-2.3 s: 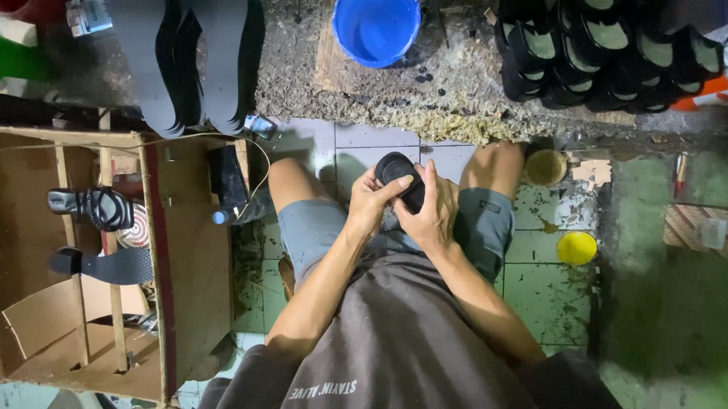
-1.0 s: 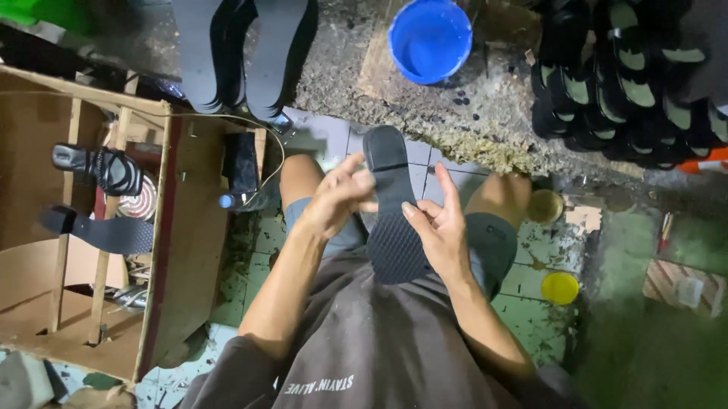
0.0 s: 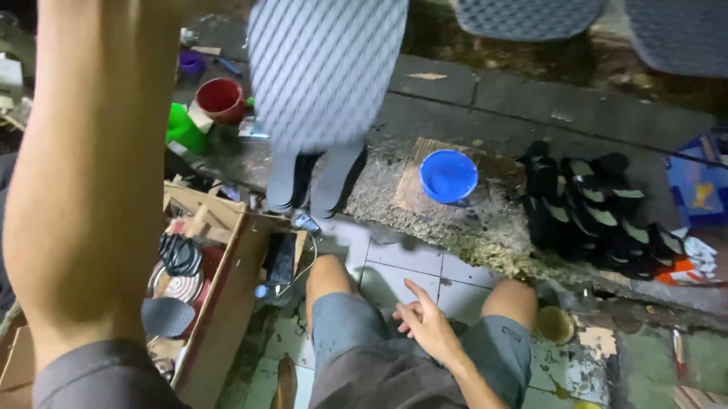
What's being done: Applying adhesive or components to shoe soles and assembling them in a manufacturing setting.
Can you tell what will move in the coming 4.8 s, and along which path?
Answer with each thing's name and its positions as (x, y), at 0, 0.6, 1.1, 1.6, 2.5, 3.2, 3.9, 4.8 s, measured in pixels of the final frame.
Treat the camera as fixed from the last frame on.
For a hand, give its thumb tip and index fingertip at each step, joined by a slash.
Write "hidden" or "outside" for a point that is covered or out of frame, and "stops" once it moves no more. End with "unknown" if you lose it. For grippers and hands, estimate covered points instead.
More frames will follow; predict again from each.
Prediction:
black heel block with pale inset: hidden hidden hidden (531, 180) (475, 219) (386, 285) (397, 263) (409, 269)
right hand: (402, 304)/(406, 279) (431, 309)/(435, 284) (525, 182)/(568, 154) (540, 174)/(577, 145) (461, 235)/(511, 193) (452, 188)/(449, 180) (461, 248)/(424, 242) (413, 305)/(398, 265)

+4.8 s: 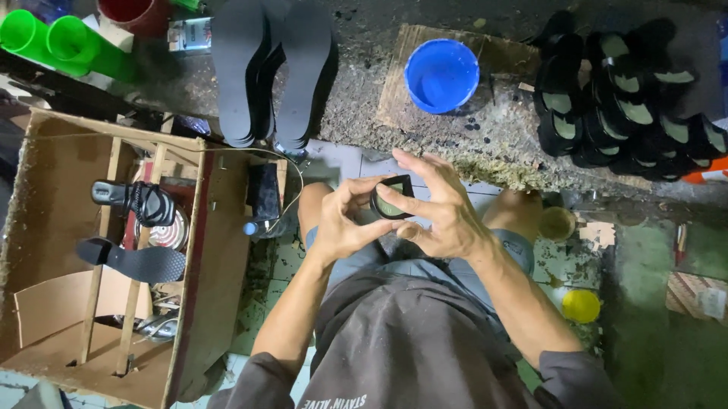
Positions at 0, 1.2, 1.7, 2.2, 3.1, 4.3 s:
black heel block with pale inset: (392, 197) (390, 205) (377, 198) (397, 205) (482, 203) (447, 213)
flat black rubber sole: (306, 72) (306, 72) (306, 72) (306, 72) (418, 216) (465, 235)
left hand: (396, 225)/(378, 184) (376, 181)/(397, 208) (360, 176)/(384, 189) (388, 170)/(401, 183) (385, 191)/(381, 184) (452, 222)/(448, 195)
right hand: (397, 243)/(377, 196) (384, 240)/(367, 188) (412, 239)/(396, 189) (396, 230)/(432, 155) (483, 228)/(532, 172) (449, 226)/(491, 209)

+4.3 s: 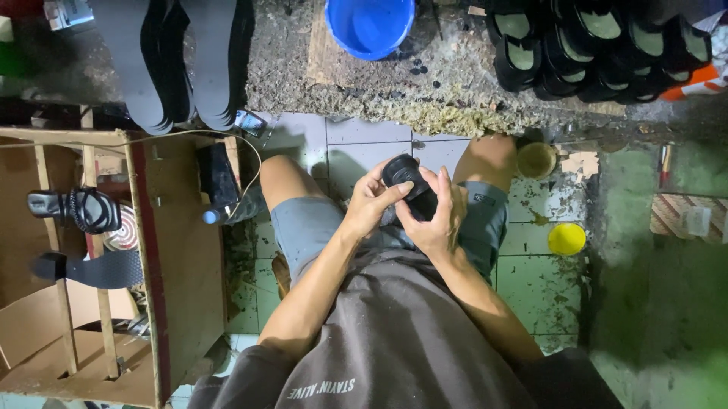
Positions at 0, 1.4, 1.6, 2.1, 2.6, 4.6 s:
black heel block with pale inset: (402, 176) (384, 159) (381, 153) (367, 151) (340, 159) hidden
flat black rubber sole: (419, 201) (404, 193) (397, 197) (379, 196) (347, 205) hidden
left hand: (409, 185)/(403, 154) (395, 161)/(390, 157) (383, 151)/(384, 151) (384, 161)/(377, 154) (361, 170)/(349, 160) outside
right hand: (405, 191)/(444, 167) (395, 198)/(430, 153) (404, 192)/(427, 152) (393, 191)/(418, 150) (378, 196)/(403, 147) (372, 185)/(376, 149)

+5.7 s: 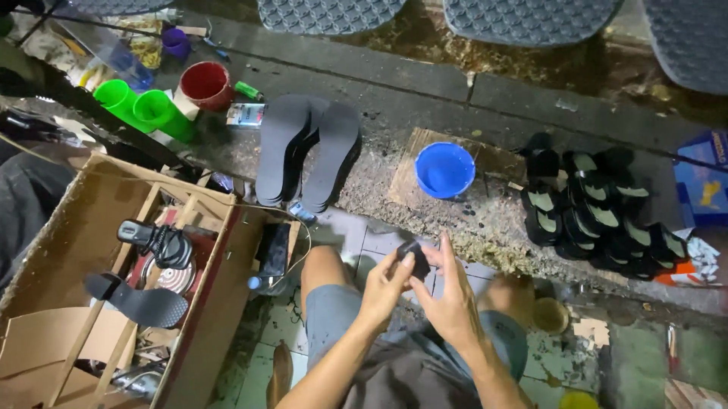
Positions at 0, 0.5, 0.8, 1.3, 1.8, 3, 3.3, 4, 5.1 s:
black heel block with pale inset: (413, 258) (382, 276) (382, 277) (393, 259) (400, 260) (385, 253) (392, 270) (389, 274) (386, 265)
left hand: (411, 258)/(417, 247) (390, 289)/(383, 266) (394, 296)/(372, 265) (413, 273)/(377, 249) (415, 283)/(387, 245) (368, 238)/(396, 233) (379, 244)/(396, 265) (380, 245)/(402, 261) (373, 241)/(398, 253)
right hand: (412, 281)/(446, 235) (446, 182)/(445, 167) (461, 165)/(467, 149) (405, 273)/(392, 248) (402, 289)/(396, 245) (456, 297)/(412, 266) (386, 299)/(375, 250) (410, 297)/(394, 249) (421, 314)/(414, 268)

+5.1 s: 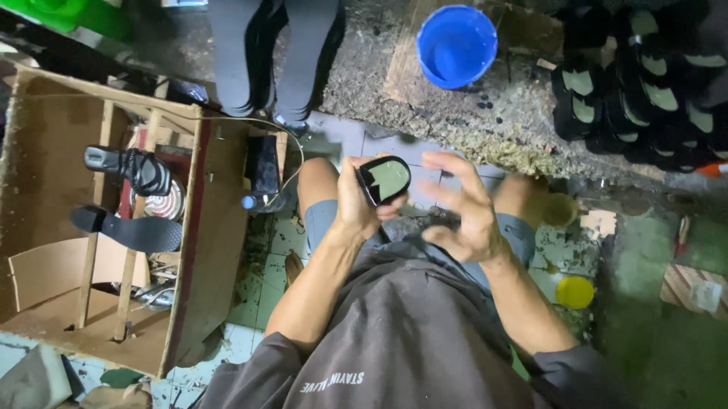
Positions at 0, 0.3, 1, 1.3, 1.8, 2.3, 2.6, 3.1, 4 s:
black heel block with pale inset: (383, 180) (400, 196) (482, 208) (494, 203) (467, 194) (441, 190) (441, 190) (433, 187) (428, 187)
flat black rubber sole: (307, 51) (307, 51) (307, 47) (357, 184) (456, 222) (466, 215) (465, 215) (455, 211) (450, 209)
left hand: (366, 153)/(397, 165) (389, 160)/(419, 172) (304, 130)/(296, 102) (352, 180)/(338, 171) (429, 174)/(437, 170) (447, 209)/(437, 169) (446, 207)/(440, 174) (437, 195)/(434, 178) (439, 195)/(432, 188)
right hand: (423, 238)/(415, 185) (396, 219)/(441, 145) (488, 233)/(517, 183) (508, 227)/(531, 168) (458, 216)/(522, 190) (446, 206)/(488, 187) (445, 206)/(483, 187) (431, 204)/(470, 184) (431, 205)/(465, 185)

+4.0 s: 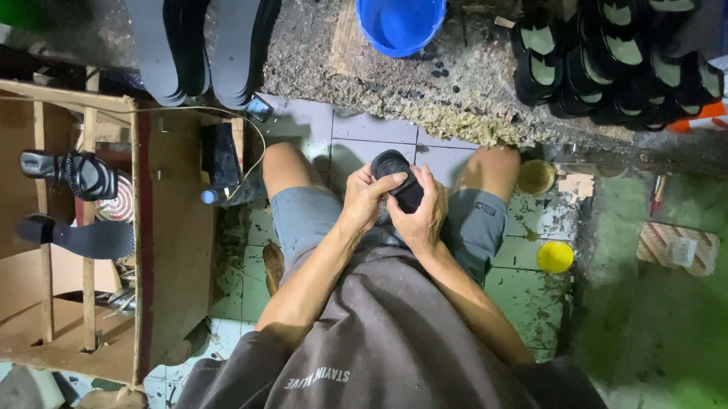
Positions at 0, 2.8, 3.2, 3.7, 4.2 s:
black heel block with pale inset: hidden hidden hidden (361, 216) (341, 207)
right hand: (393, 188)/(425, 166) (496, 126)/(526, 89) outside (381, 185)/(385, 101) (413, 2)/outside

